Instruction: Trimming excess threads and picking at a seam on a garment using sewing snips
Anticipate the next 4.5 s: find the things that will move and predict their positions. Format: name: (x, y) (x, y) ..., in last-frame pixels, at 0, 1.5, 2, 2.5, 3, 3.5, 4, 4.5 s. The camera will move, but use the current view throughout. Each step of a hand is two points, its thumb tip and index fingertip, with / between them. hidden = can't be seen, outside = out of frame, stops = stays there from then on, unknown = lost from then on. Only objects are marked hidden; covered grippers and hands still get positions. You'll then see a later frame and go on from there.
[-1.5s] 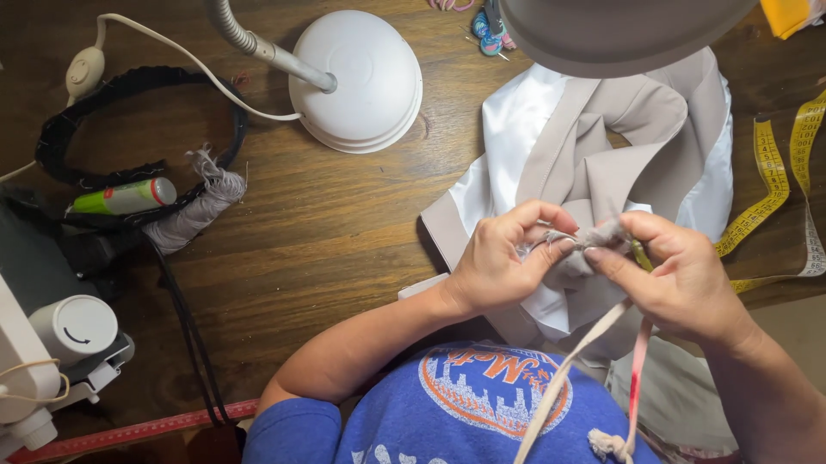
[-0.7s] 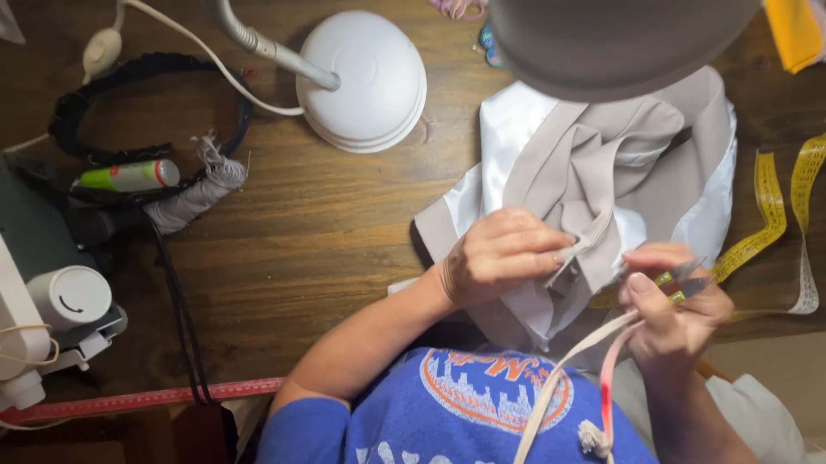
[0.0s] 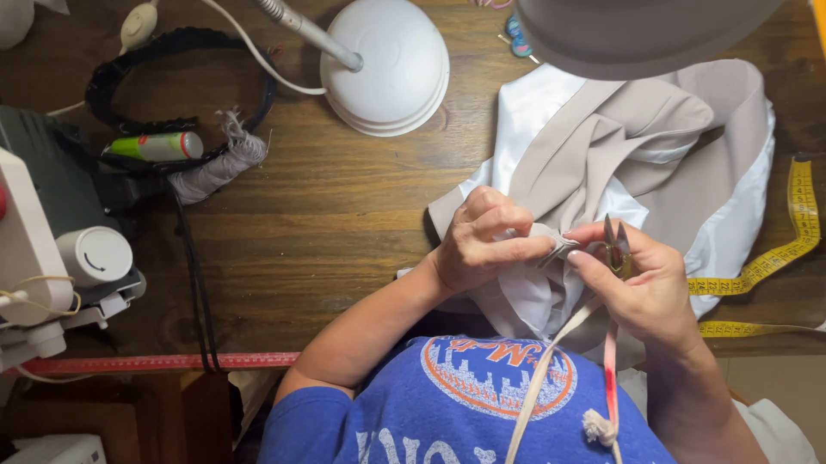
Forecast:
beige garment with white lining: (617, 191) (592, 194) (589, 194) (589, 192) (585, 194) stops
sewing snips on a cord: (618, 258) (563, 270) (562, 265) (562, 267) (566, 269) (581, 253) (596, 263) (598, 255)
left hand: (542, 239)/(547, 244) (541, 238)/(540, 219) (544, 245)/(542, 222) (551, 246)/(549, 221) (550, 249)/(552, 227) (539, 240)/(544, 229) (532, 233)/(535, 230) (538, 230)/(550, 226)
right hand: (573, 256)/(571, 239) (580, 248)/(539, 277) (575, 247)/(546, 277) (566, 242)/(549, 282) (571, 243)/(555, 285) (550, 243)/(563, 223) (531, 256)/(567, 218) (565, 237)/(558, 227)

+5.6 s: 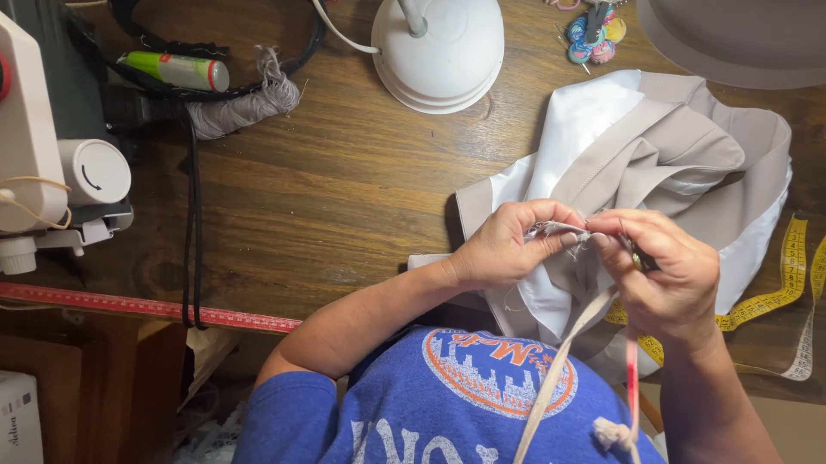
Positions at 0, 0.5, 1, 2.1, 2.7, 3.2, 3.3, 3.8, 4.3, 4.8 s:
sewing snips on a cord: (636, 255) (654, 261) (628, 237) (613, 276) (610, 275) (607, 273) (606, 274) (607, 282) stops
left hand: (577, 238)/(584, 230) (571, 239)/(573, 233) (575, 248)/(585, 240) (580, 242)/(588, 232) (581, 244)/(589, 237) (584, 248)/(593, 239) stops
right hand: (598, 236)/(595, 224) (652, 273)/(640, 236) (598, 228)/(598, 216) (624, 270)/(580, 284) (622, 270)/(585, 292) (615, 267)/(587, 299) (611, 268)/(592, 302) (608, 269)/(601, 307) (615, 274)/(591, 307) (611, 276)/(591, 307)

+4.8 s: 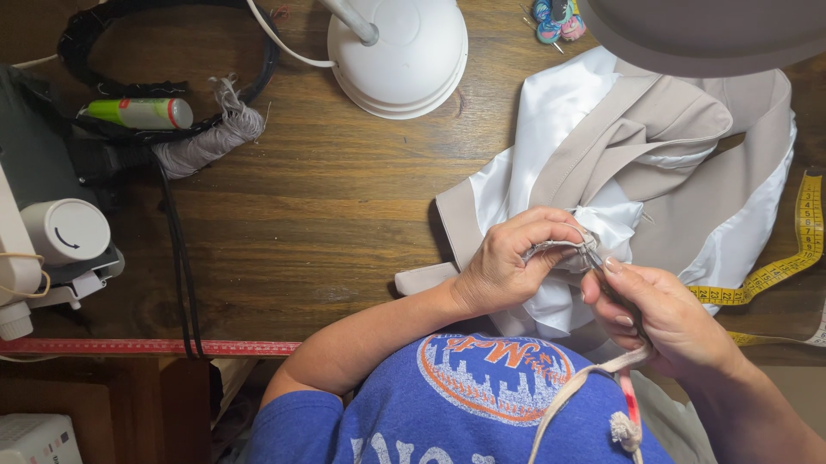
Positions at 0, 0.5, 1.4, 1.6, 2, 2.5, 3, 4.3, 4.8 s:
beige garment with white lining: (621, 193) (621, 194) (619, 194) (621, 195) (620, 194) (621, 193) (620, 194) (624, 201) (631, 209)
sewing snips on a cord: (605, 278) (602, 279) (603, 288) (602, 284) (598, 279) (598, 279) (597, 281) (653, 267) (655, 297)
left hand: (569, 248)/(580, 239) (571, 251)/(582, 242) (574, 249)/(581, 241) (575, 251)/(581, 242) (574, 252)/(582, 242) (563, 253)/(582, 246) (569, 253)/(584, 249) (566, 257)/(588, 258) (575, 269)/(581, 268)
right hand: (605, 267)/(588, 300) (602, 261)/(590, 300) (605, 265)/(580, 297) (606, 264)/(580, 298) (601, 266)/(589, 303) (601, 263)/(583, 300) (601, 265)/(583, 302) (604, 275)/(603, 260) (611, 281)/(621, 273)

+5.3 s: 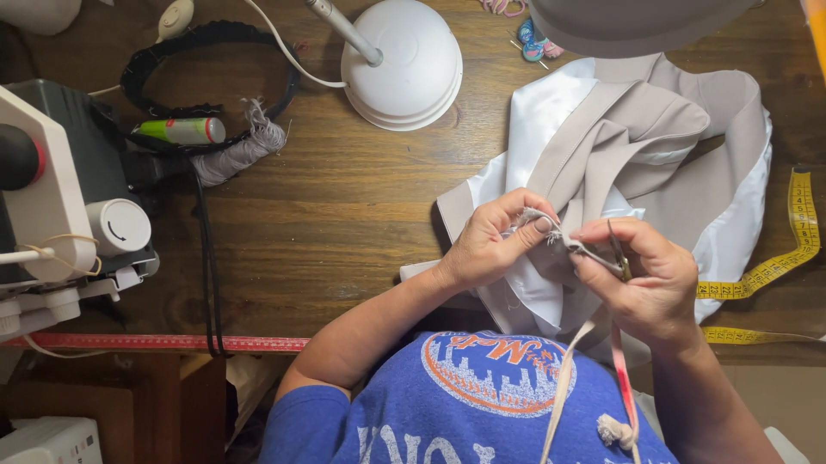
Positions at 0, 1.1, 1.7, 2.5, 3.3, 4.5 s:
sewing snips on a cord: (621, 258) (626, 235) (597, 249) (599, 263) (611, 268) (602, 269)
left hand: (549, 223)/(552, 223) (536, 212)/(521, 242) (539, 219)/(549, 222) (546, 228)/(559, 228) (565, 253)/(570, 248) (567, 270)/(569, 252)
right hand: (575, 257)/(586, 237) (578, 239)/(586, 200) (543, 236)/(563, 215) (566, 242)/(574, 236) (585, 250)/(582, 255) (576, 252)/(577, 259)

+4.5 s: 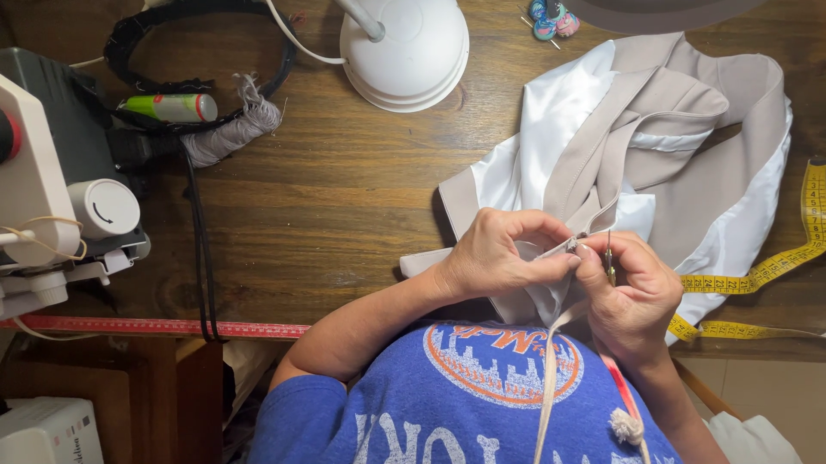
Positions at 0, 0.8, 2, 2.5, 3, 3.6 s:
left hand: (573, 263)/(575, 245) (566, 249)/(570, 245) (568, 238)/(572, 244) stops
right hand: (582, 245)/(583, 252) (580, 249)/(581, 253) (578, 245)/(589, 233) (600, 265)/(612, 236) (594, 277)/(581, 280) (592, 275)/(580, 280)

